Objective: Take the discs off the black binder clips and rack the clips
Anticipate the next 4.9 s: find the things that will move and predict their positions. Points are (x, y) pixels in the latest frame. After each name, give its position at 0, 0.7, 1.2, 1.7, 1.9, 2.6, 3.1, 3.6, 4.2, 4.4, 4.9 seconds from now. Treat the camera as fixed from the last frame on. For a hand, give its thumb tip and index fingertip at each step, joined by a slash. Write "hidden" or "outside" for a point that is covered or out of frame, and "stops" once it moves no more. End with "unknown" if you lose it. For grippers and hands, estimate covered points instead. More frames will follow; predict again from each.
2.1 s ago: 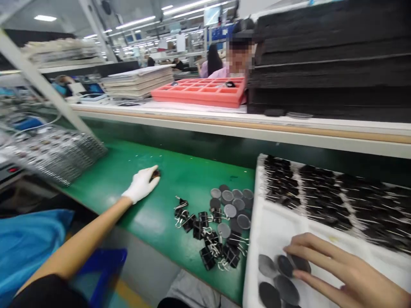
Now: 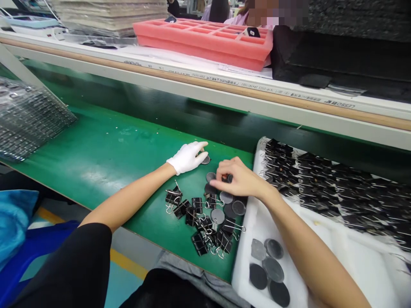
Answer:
round watch component: (205, 161) (202, 156) (203, 157) (209, 160) (209, 160) (210, 160) (211, 157) (212, 154) (211, 156) stops
dark gray disc: (205, 159) (202, 154) (203, 155) (208, 158) (209, 158) (210, 158) (212, 159) (212, 153) (210, 152) (210, 152) (211, 157)
black binder clip: (227, 179) (220, 159) (217, 161) (218, 161) (217, 161) (217, 160) (214, 156) (205, 153) stops
black binder clip: (197, 204) (197, 204) (197, 204) (197, 204) (197, 204) (197, 204) (200, 199) (220, 160) (221, 159) stops
left hand: (205, 154)/(207, 143) (204, 160)/(206, 140) (203, 160)/(209, 140) (207, 164)/(214, 140) (209, 163)/(217, 140) (210, 164)/(218, 141) (212, 166)/(218, 152) (210, 160)/(210, 145) (211, 157)/(209, 149) (209, 157)/(211, 144) (208, 161)/(211, 147)
right hand: (209, 182)/(220, 185) (222, 156)/(229, 161) (217, 131)/(220, 136) (225, 137)/(225, 137) (226, 136)/(225, 137) (233, 132)/(230, 132) (200, 197)/(216, 205) (216, 155)/(229, 164) (219, 152)/(229, 161) (222, 134)/(227, 140) (226, 133)/(223, 137)

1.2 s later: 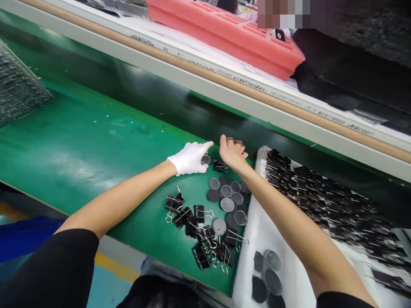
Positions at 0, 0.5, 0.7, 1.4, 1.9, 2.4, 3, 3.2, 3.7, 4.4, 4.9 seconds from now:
round watch component: (205, 161) (211, 165) (212, 165) (212, 165) (213, 162) (215, 159) (214, 161) (214, 162) (213, 164) (219, 166) (218, 163)
dark gray disc: (205, 159) (211, 163) (212, 163) (212, 163) (215, 164) (215, 157) (213, 156) (213, 156) (214, 162) (219, 164) (218, 162)
black binder clip: (220, 167) (220, 166) (220, 167) (221, 167) (218, 162) (209, 157) (207, 157) (207, 157) (207, 160) (214, 162) (213, 161)
black binder clip: (199, 213) (199, 213) (199, 213) (199, 213) (204, 209) (224, 167) stops
left hand: (205, 165)/(213, 144) (210, 169)/(219, 144) (211, 169)/(222, 145) (212, 169)/(223, 146) (215, 171)/(222, 157) (212, 165)/(214, 148) (213, 162)/(212, 153) (212, 162)/(215, 148) (211, 166)/(215, 152) (217, 170)/(221, 154) (214, 167)/(218, 155)
right hand: (223, 135)/(224, 140) (230, 142)/(228, 141) (231, 142)/(228, 142) (240, 139)/(235, 137) (204, 207)/(221, 217) (221, 161)/(233, 172) (223, 157)/(231, 168) (229, 139)/(231, 145) (231, 138)/(226, 141) (236, 137)/(227, 142) (236, 133)/(226, 141)

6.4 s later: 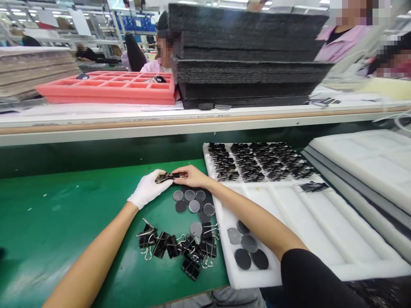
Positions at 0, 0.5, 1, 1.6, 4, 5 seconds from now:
round watch component: (171, 177) (168, 178) (268, 180) (322, 192) hidden hidden
dark gray disc: (171, 176) (168, 177) (282, 178) (336, 190) hidden hidden
black binder clip: (165, 177) (162, 178) (274, 179) (327, 190) hidden hidden
black binder clip: (178, 175) (175, 176) (281, 178) (335, 191) hidden hidden
round watch component: hidden (50, 234) hidden hidden (163, 185) (169, 186)
left hand: (173, 181)/(168, 177) (172, 181)/(166, 178) (167, 176)/(170, 171) (166, 177)/(169, 171) (177, 188)/(168, 177) (179, 193)/(177, 171)
right hand: (173, 182)/(170, 176) (173, 182)/(168, 176) (275, 180)/(263, 177) (335, 194)/(327, 188) unknown

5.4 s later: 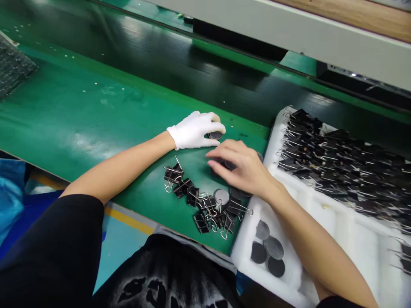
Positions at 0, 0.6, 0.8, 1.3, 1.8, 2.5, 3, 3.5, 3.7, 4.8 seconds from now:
dark gray disc: (216, 134) (213, 132) (212, 126) (210, 128) (211, 128) (215, 130) (220, 132) (215, 130) (212, 133) (211, 127)
black binder clip: (177, 169) (184, 164) (206, 153) (228, 136) (228, 134) (228, 135) (229, 133) (224, 128) (218, 131) (207, 126)
black binder clip: hidden hidden hidden hidden hidden hidden (234, 207) (234, 207) (234, 207) (225, 132)
left hand: (218, 140)/(222, 133) (217, 135)/(224, 129) (216, 128)/(221, 127) (214, 133)/(220, 131) (214, 140)/(217, 116) (220, 140)/(213, 127) (227, 141)/(218, 126) (218, 138)/(219, 121) (216, 141)/(228, 122) (216, 135)/(211, 120)
right hand: (212, 160)/(206, 157) (185, 164)/(181, 166) (204, 153)/(203, 153) (227, 131)/(237, 141) (239, 93)/(239, 102) (238, 105)/(240, 102) (241, 105)/(239, 104) (241, 112)/(242, 110) (232, 198)/(236, 191) (236, 140)/(228, 121)

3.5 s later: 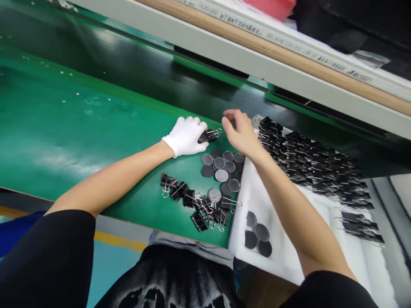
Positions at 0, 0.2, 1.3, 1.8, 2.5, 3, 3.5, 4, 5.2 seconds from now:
round watch component: hidden hidden (200, 135) (203, 135) (207, 135) (207, 135) (211, 134) (211, 139) (406, 228)
dark gray disc: (203, 137) (201, 140) (200, 135) (202, 134) (207, 135) (207, 134) (211, 133) (211, 138) (408, 228)
black binder clip: (211, 135) (206, 138) (195, 134) (196, 133) (202, 133) (201, 132) (204, 132) (203, 136) (385, 221)
black binder clip: (226, 204) (226, 204) (212, 138) (214, 137) (215, 136) (214, 136) (218, 137) (217, 142) outside
left hand: (206, 144)/(206, 129) (205, 147)/(213, 130) (204, 141)/(198, 129) (202, 141)/(201, 130) (208, 142)/(208, 131) (204, 141)/(209, 129) (208, 110)/(199, 134) (207, 114)/(195, 135) (211, 117)/(199, 135)
right hand: (224, 121)/(224, 120) (225, 195)/(228, 189) (222, 145)/(213, 129) (220, 152)/(217, 133) (217, 158)/(218, 132) (218, 155)/(217, 132) (219, 144)/(219, 137) (217, 146)/(217, 142) outside

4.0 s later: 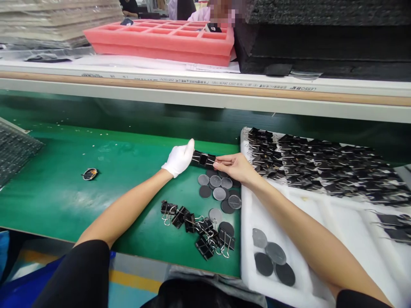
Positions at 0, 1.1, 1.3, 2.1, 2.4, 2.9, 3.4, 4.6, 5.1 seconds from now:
round watch component: (204, 160) outside outside outside outside hidden hidden hidden hidden
dark gray disc: (204, 159) outside outside outside outside hidden hidden hidden hidden
black binder clip: (196, 158) outside outside (410, 246) outside hidden hidden hidden hidden
black binder clip: (210, 162) outside outside outside outside hidden hidden hidden hidden
round watch component: (90, 174) (90, 174) (90, 174) (90, 174) (90, 174) (90, 174) (92, 177) (206, 169) (205, 166)
dark gray disc: (219, 193) (219, 193) (219, 193) (219, 193) (219, 193) (219, 193) (217, 193) (202, 166) (201, 164)
left hand: (193, 140)/(189, 160) (198, 142)/(193, 158) (198, 144)/(193, 159) (199, 146)/(193, 160) (199, 148)/(199, 154) (146, 170)/(137, 159) (108, 176)/(100, 173) (206, 171)/(201, 159) (200, 167)/(199, 157)
right hand: (211, 166)/(211, 161) outside outside outside outside (238, 213)/(233, 204) (221, 196)/(215, 189) (204, 166)/(201, 159) (205, 170)/(206, 163)

